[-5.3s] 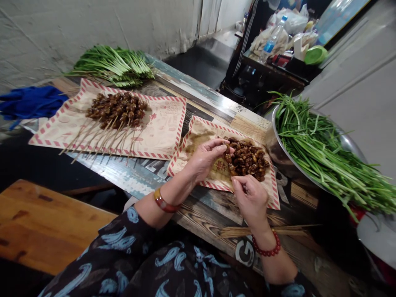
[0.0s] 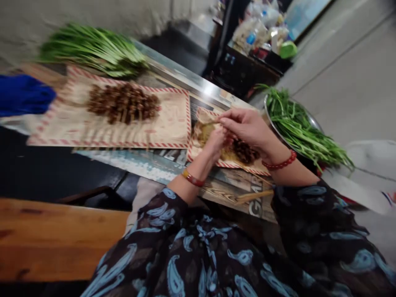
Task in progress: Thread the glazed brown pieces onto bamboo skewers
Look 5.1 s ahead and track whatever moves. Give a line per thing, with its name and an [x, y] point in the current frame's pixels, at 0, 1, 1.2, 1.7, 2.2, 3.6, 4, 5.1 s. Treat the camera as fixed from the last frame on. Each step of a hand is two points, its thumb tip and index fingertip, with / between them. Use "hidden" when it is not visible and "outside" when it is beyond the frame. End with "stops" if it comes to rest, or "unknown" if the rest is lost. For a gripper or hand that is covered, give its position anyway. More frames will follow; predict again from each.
bamboo skewer: hidden hidden hidden [237, 182] [253, 159] [298, 137] [271, 143] [255, 144]
right hand: [218, 123]/[215, 126] [244, 176]/[243, 179] [245, 177]/[243, 179] [245, 177]/[245, 180] [256, 169]/[254, 163] [295, 143]/[289, 141] [278, 152]/[274, 146] [264, 156]/[260, 147]

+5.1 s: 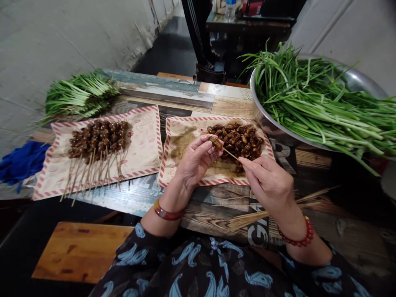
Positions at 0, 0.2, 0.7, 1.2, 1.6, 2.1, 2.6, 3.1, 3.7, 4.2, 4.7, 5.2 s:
bamboo skewer: [232, 155] [231, 156] [232, 156] [233, 156] [234, 158] [234, 158] [233, 158] [233, 158] [237, 159] [237, 147] stops
glazed brown piece: [217, 144] [216, 144] [216, 143] [222, 146] [227, 150] [228, 151] [230, 154] [224, 149] [232, 154] [242, 152] stops
left hand: [215, 142]/[214, 137] [214, 142]/[213, 136] [214, 142]/[214, 137] [219, 147]/[219, 142] [224, 150]/[225, 146] [225, 152]/[225, 147] [229, 155]/[229, 151] [220, 147]/[223, 142] [229, 153]/[232, 150] [226, 155]/[225, 153] [222, 157]/[223, 155] [224, 160]/[222, 155]
right hand: [247, 170]/[237, 159] [247, 170]/[237, 160] [246, 170]/[238, 160] [246, 169]/[238, 159] [245, 167]/[239, 163] [243, 166]/[239, 168] [241, 166]/[238, 168] [243, 165]/[238, 167] [246, 165]/[240, 166] [253, 161]/[247, 161] stops

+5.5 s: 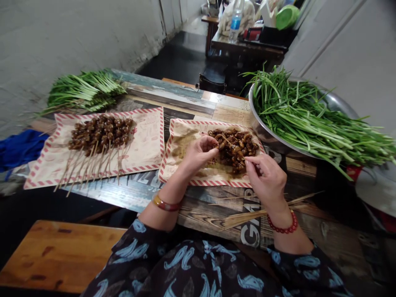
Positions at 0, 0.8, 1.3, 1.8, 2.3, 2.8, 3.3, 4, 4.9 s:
bamboo skewer: [234, 148] [226, 152] [226, 152] [225, 151] [227, 151] [227, 152] [229, 154] [230, 157] [226, 154]
glazed brown piece: [238, 153] [232, 157] [231, 157] [231, 157] [232, 156] [232, 157] [232, 157] [226, 153] [230, 158]
glazed brown piece: hidden [209, 142] [212, 140] [210, 139] [213, 140] [214, 143] [219, 145] [220, 147] [214, 141]
left hand: [220, 150]/[219, 146] [209, 137]/[210, 136] [210, 138]/[213, 133] [207, 138]/[208, 134] [211, 139]/[211, 135] [214, 142]/[214, 136] [219, 146]/[219, 140] [224, 149]/[223, 151] [211, 139]/[214, 134]
right hand: [248, 163]/[244, 163] [243, 167]/[237, 165] [242, 167]/[236, 164] [243, 168]/[237, 163] [243, 167]/[238, 163] [243, 167]/[238, 163] [241, 166]/[237, 165] [238, 166]/[237, 167] [240, 166]/[238, 168]

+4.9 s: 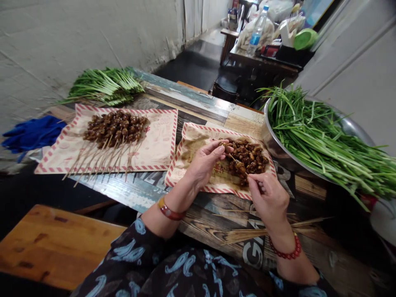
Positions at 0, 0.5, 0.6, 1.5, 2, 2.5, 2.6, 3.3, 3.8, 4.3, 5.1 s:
bamboo skewer: [238, 164] [238, 164] [238, 164] [237, 168] [236, 169] [239, 167] [238, 167] [239, 168] [257, 158] [255, 158] [252, 159]
glazed brown piece: [241, 168] [241, 168] [241, 168] [238, 169] [236, 169] [239, 167] [238, 167] [238, 167] [260, 161] [257, 161] [255, 162]
glazed brown piece: [228, 150] [228, 151] [228, 152] [228, 155] [229, 157] [232, 154] [232, 156] [234, 159] hidden hidden hidden
left hand: [227, 147]/[229, 143] [227, 147]/[230, 145] [225, 145]/[229, 143] [228, 149]/[231, 148] [228, 149]/[230, 149] [227, 146]/[235, 147] [230, 150]/[234, 147] [232, 149]/[234, 148] [232, 162]/[232, 160] [228, 158]/[230, 152] [234, 157]/[238, 148]
right hand: [251, 179]/[248, 180] [251, 179]/[248, 180] [250, 179]/[247, 180] [249, 179]/[246, 183] [245, 179]/[242, 183] [248, 177]/[245, 181] [247, 178]/[245, 181] [249, 176]/[247, 181] [268, 171]/[265, 173] [267, 172]/[264, 174] [264, 172]/[261, 174]

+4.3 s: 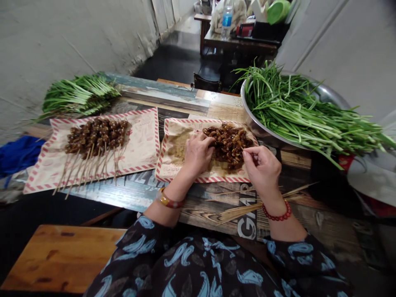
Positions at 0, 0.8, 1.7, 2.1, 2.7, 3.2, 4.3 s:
bamboo skewer: [234, 142] [232, 143] [220, 147] stops
glazed brown piece: [236, 144] [235, 145] [225, 151] stops
left hand: [212, 147]/[214, 141] [217, 145]/[220, 136] [200, 128]/[203, 129] [203, 136]/[204, 126] [196, 132]/[196, 127] [197, 132]/[197, 128] [200, 133]/[198, 129]
right hand: [246, 152]/[244, 155] [244, 153]/[242, 156] [236, 159]/[234, 162] [237, 158]/[234, 160] [236, 160]/[231, 160] stops

